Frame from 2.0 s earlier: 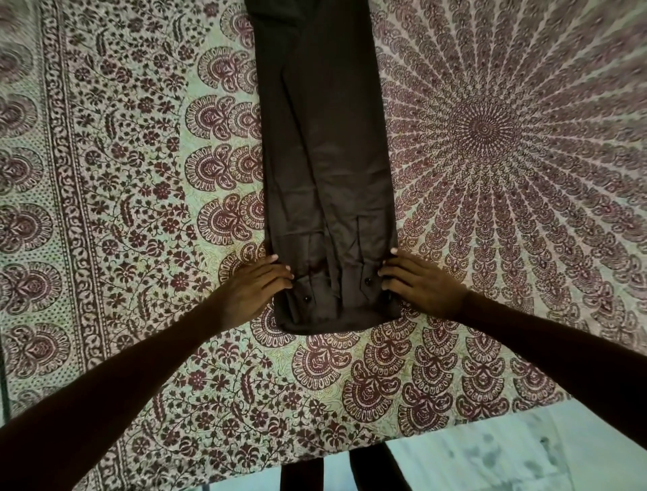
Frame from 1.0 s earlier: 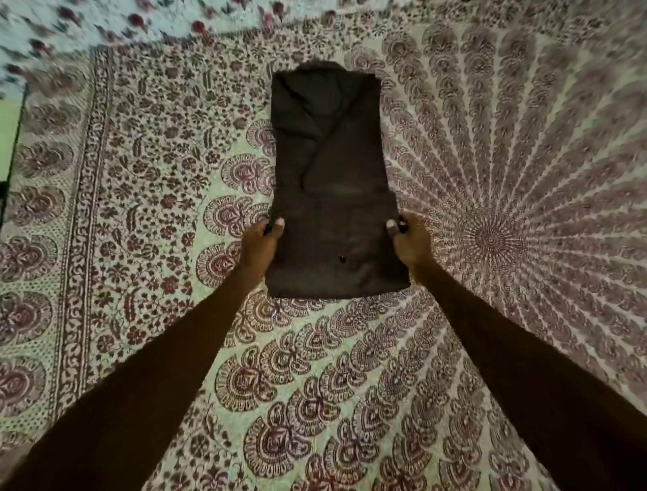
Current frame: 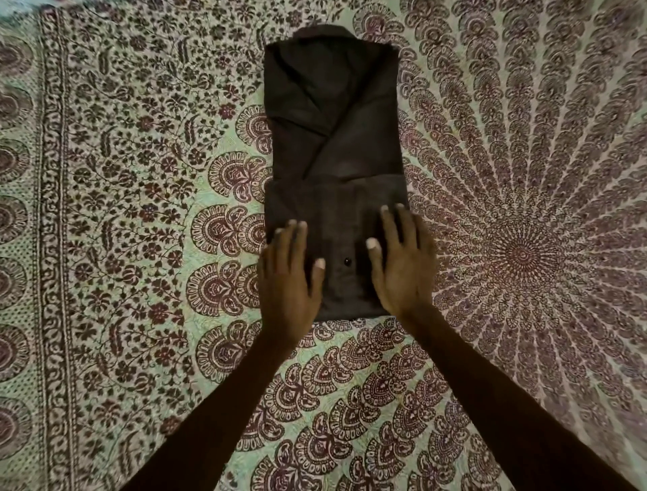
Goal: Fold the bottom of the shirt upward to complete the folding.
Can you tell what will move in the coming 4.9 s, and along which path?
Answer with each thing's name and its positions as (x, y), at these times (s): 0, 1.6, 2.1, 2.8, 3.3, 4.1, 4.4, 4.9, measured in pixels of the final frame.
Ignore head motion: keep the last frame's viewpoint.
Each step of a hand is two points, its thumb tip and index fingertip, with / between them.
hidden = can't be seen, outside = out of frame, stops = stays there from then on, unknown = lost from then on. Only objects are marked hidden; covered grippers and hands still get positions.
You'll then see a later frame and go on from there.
dark brown shirt: (335, 177) (338, 178) (336, 101) (332, 99) (342, 129) (418, 382) (458, 419) (380, 423)
left hand: (317, 257)/(298, 224) (277, 248)/(294, 240) (285, 94)/(284, 118) (281, 107)/(260, 111) (295, 122)/(288, 131) (330, 389)/(323, 370) (304, 402)/(324, 400) (297, 406)/(299, 400)
right hand: (375, 237)/(390, 208) (401, 244)/(388, 235) (399, 92)/(391, 116) (374, 103)/(405, 106) (384, 117)/(383, 116) (487, 401)/(477, 351) (375, 471)/(387, 393) (316, 463)/(324, 412)

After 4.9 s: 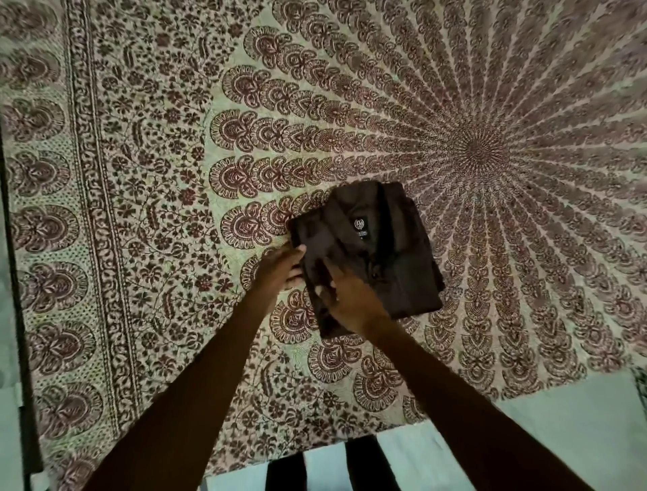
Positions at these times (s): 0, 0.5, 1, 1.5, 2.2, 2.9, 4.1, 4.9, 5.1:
dark brown shirt: (368, 258) (365, 260) (343, 273) (341, 273) (339, 280) (338, 286) (339, 259) stops
left hand: (306, 249)/(306, 250) (309, 258)/(303, 265) (290, 269)/(277, 269) (281, 273)/(279, 286) (276, 300)/(280, 301) (291, 246)/(275, 243) (287, 208)/(277, 206) (310, 258)/(293, 233) (306, 271)/(289, 244)
right hand: (321, 286)/(326, 258) (413, 241)/(413, 254) (397, 272)/(402, 276) (395, 287)/(401, 294) (395, 304)/(397, 315) (388, 255)/(393, 253) (391, 214)/(394, 204) (401, 252)/(397, 252) (399, 248)/(396, 250)

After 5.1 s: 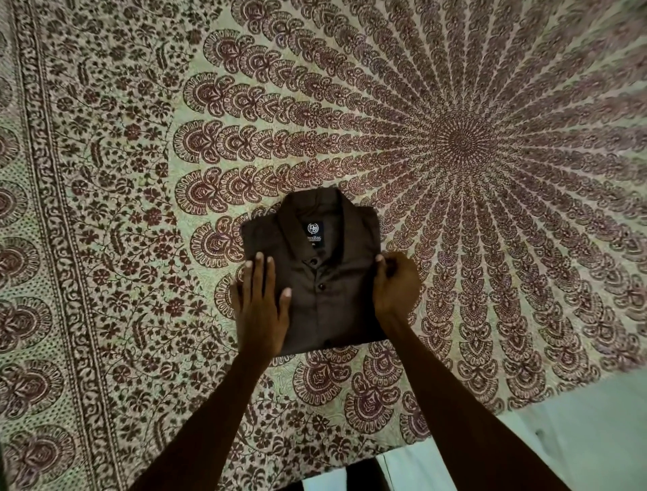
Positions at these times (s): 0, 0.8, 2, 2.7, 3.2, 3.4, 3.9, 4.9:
dark brown shirt: (316, 273) (319, 277) (320, 278) (320, 279) (316, 277) (318, 276) (322, 285) (88, 483)
left hand: (286, 289)/(266, 262) (289, 277)/(266, 247) (246, 237)/(246, 245) (262, 248)/(250, 226) (301, 297)/(277, 269) (268, 281)/(249, 277) (269, 288)/(259, 289) outside/(8, 489)
right hand: (384, 257)/(383, 259) (362, 257)/(379, 231) (377, 230)/(381, 238) (384, 235)/(391, 223) (349, 290)/(367, 260) (380, 264)/(397, 258) (369, 273)/(373, 274) (137, 462)/(163, 430)

